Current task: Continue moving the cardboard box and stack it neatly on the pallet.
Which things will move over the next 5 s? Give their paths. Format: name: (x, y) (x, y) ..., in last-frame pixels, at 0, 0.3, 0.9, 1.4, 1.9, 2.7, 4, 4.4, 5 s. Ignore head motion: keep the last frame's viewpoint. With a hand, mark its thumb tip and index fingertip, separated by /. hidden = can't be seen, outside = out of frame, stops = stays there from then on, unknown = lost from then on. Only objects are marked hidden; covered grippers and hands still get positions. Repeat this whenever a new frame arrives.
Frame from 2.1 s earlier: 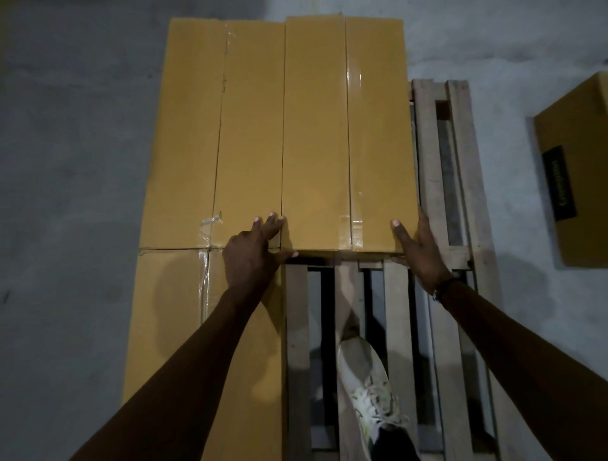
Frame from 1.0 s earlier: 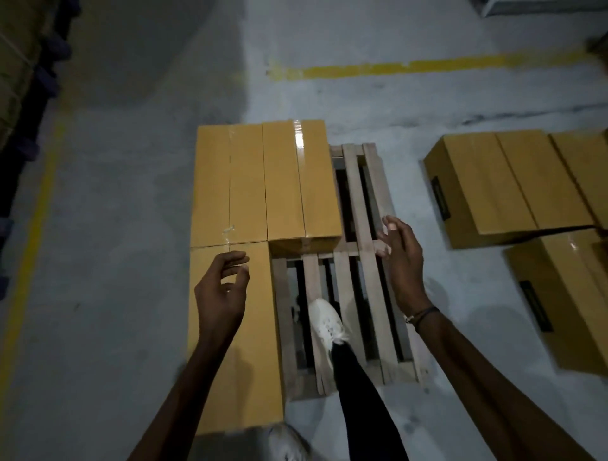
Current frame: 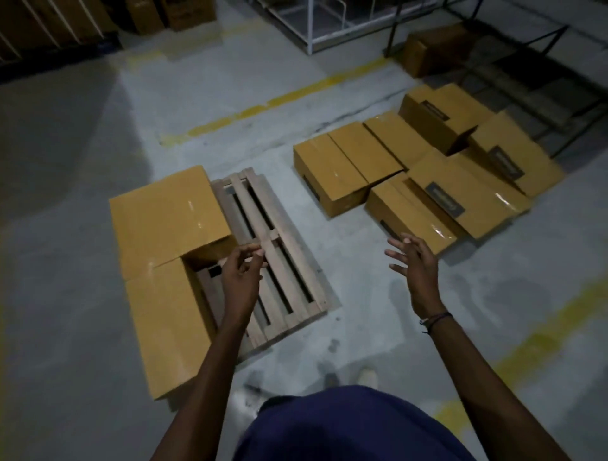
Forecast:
brown cardboard box with tape patches: (458, 195) (458, 195) (458, 195) (458, 195) (458, 195) (460, 191) (451, 200) (469, 184) (558, 172)
left hand: (259, 252)/(261, 250) (369, 224)/(369, 222) (476, 158)/(478, 156) (511, 119)/(508, 120) (528, 124)/(516, 127) (485, 170)/(462, 175) (462, 185)/(447, 185) (485, 165)/(462, 172) outside/(607, 169)
right hand: (406, 240)/(400, 236) (516, 232)/(504, 229) (604, 156)/(590, 158) outside (586, 94)/(576, 100) (505, 162)/(500, 163) (477, 179)/(474, 177) (498, 152)/(489, 150) outside/(590, 105)

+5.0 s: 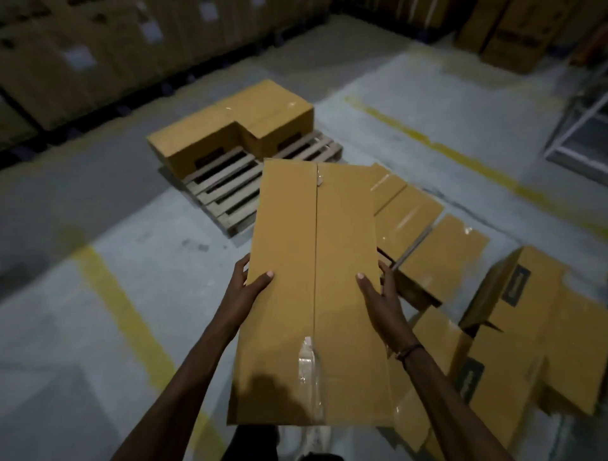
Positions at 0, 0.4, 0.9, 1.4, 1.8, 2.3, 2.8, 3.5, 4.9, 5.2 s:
brown cardboard box with tape patches: (314, 290) (215, 304) (81, 309) (41, 248) (22, 189) (40, 144) (102, 122) (177, 137) (217, 163) (217, 162)
left hand: (270, 268)/(254, 251) (122, 318)/(105, 302) outside outside outside outside (41, 69)/(57, 76) (154, 104)/(161, 103) (199, 146)/(202, 141) (196, 147)/(201, 142)
right hand: (361, 272)/(377, 256) (233, 284)/(248, 260) (50, 280)/(85, 252) (23, 208)/(31, 188) (5, 146)/(29, 135) (17, 103)/(46, 103) (85, 90)/(110, 90) (173, 112)/(195, 120) (218, 156)/(230, 156) (217, 156)/(230, 158)

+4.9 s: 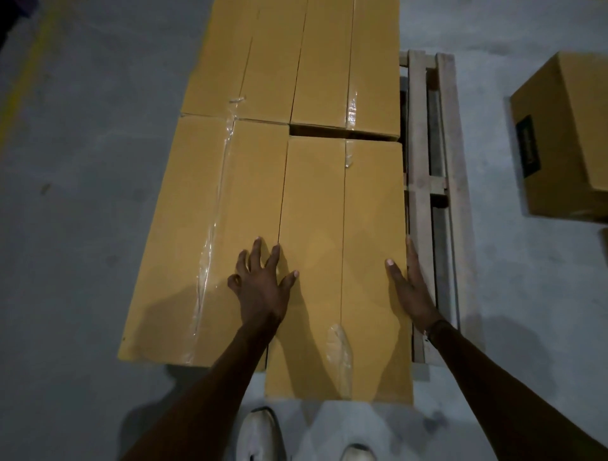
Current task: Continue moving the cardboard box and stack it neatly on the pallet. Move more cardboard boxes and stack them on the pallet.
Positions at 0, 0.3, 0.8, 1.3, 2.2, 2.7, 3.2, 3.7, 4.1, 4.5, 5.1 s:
brown cardboard box with tape patches: (342, 264) (340, 261) (338, 252) (342, 238) (341, 238) (341, 234) (341, 236) (334, 238) stops
left hand: (295, 271)/(275, 245) (296, 281)/(280, 253) (294, 374)/(275, 318) (291, 384)/(272, 316) (274, 384)/(272, 318) (273, 376)/(271, 313) (267, 377)/(272, 317) (299, 408)/(280, 348) unknown
right hand: (389, 260)/(407, 236) (386, 265)/(407, 241) (390, 348)/(407, 320) (388, 334)/(407, 307) (389, 335)/(407, 306) (390, 329)/(409, 302) (389, 333)/(409, 307) (534, 352)/(525, 313) unknown

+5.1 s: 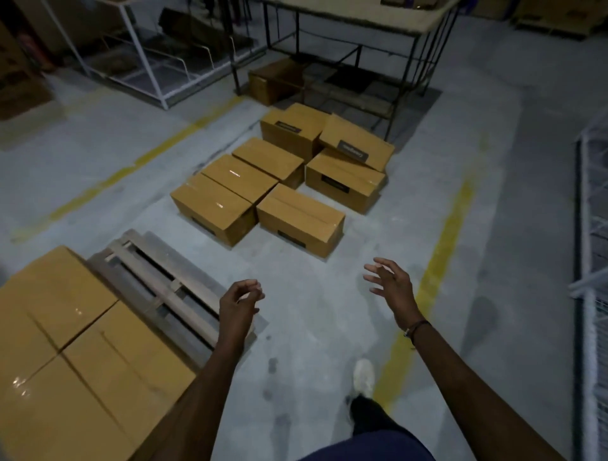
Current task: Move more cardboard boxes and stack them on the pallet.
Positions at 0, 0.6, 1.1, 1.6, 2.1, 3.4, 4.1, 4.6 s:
brown cardboard box with glossy tape: (300, 221) (300, 221) (300, 221) (300, 221) (300, 221) (292, 206) (280, 208) (252, 244)
left hand: (258, 287)/(259, 285) (306, 201)/(306, 203) (292, 170)/(291, 174) (298, 157)/(298, 167) (297, 190)/(292, 205) (281, 184)/(274, 195) (284, 182)/(273, 203) (241, 225)/(228, 251)
right hand: (378, 267)/(373, 263) (377, 176)/(373, 175) (341, 139)/(340, 138) (329, 130)/(325, 129) (313, 160)/(313, 161) (296, 167)/(293, 170) (291, 144)/(281, 153) (259, 179)/(250, 188)

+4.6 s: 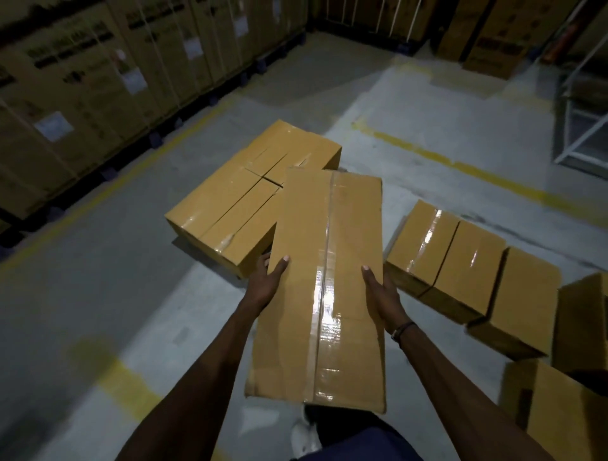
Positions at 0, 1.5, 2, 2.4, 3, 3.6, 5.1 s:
brown cardboard box with glossy tape: (325, 283) (301, 252) (302, 259) (302, 260) (302, 253) (305, 252) (293, 244)
left hand: (286, 255)/(270, 252) (277, 214)/(275, 217) (274, 228)/(274, 224) (272, 232)/(273, 226) (239, 270)/(253, 248) (236, 269)/(251, 251) (258, 193)/(265, 188)
right hand: (364, 265)/(369, 261) (310, 229)/(317, 232) (308, 241)/(314, 243) (306, 243)/(314, 247) (289, 264)/(300, 270) (287, 268)/(298, 273) (311, 287)/(318, 289)

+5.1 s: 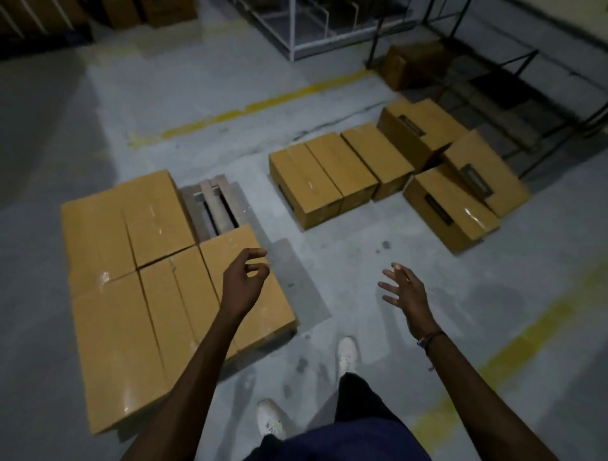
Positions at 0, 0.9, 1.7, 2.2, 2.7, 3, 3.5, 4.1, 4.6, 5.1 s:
brown cardboard box with long tape strip: (304, 184) (304, 184) (304, 184) (304, 185) (300, 186) (302, 185) (290, 132) (270, 53) (193, 22) (132, 10)
left hand: (264, 265)/(265, 254) (316, 152)/(315, 149) (296, 158)/(291, 163) (295, 181)/(284, 190) (293, 182)/(283, 190) (292, 178)/(283, 186) (279, 119)/(267, 127) (254, 37)/(234, 42) (175, 9)/(153, 14) outside/(85, 10)
right hand: (395, 268)/(390, 265) (386, 132)/(381, 134) (333, 139)/(333, 141) (322, 167)/(323, 166) (316, 173)/(320, 169) (315, 173)/(319, 168) (307, 113)/(308, 107) (291, 21)/(289, 8) outside outside

